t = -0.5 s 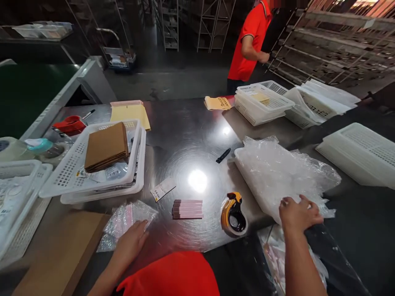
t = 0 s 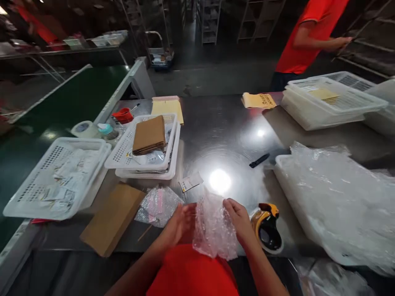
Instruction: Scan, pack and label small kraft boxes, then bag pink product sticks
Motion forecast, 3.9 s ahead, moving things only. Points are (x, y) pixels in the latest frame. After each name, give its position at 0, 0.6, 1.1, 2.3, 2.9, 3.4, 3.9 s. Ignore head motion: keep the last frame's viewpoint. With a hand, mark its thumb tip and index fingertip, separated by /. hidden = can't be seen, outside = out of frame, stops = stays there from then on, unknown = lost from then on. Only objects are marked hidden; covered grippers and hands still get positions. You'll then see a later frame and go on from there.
clear bubble wrap bag: (214, 227) (147, 197) (162, 204) (165, 203) (186, 204) (171, 212) (169, 214)
pink product stick with dark cap: hidden (210, 212) (212, 221) (181, 213) hidden hidden hidden
left hand: (182, 202)/(198, 207) (133, 202)/(133, 202) (171, 212)/(173, 216) (175, 211)/(178, 212) (187, 225)/(191, 228) (167, 205)/(167, 208) (162, 210)/(163, 215)
right hand: (224, 199)/(227, 213) (215, 208)/(213, 211) (216, 225)/(216, 224) (188, 219)/(188, 220) (187, 215)/(189, 220) (181, 227)/(178, 229) (178, 238)/(174, 242)

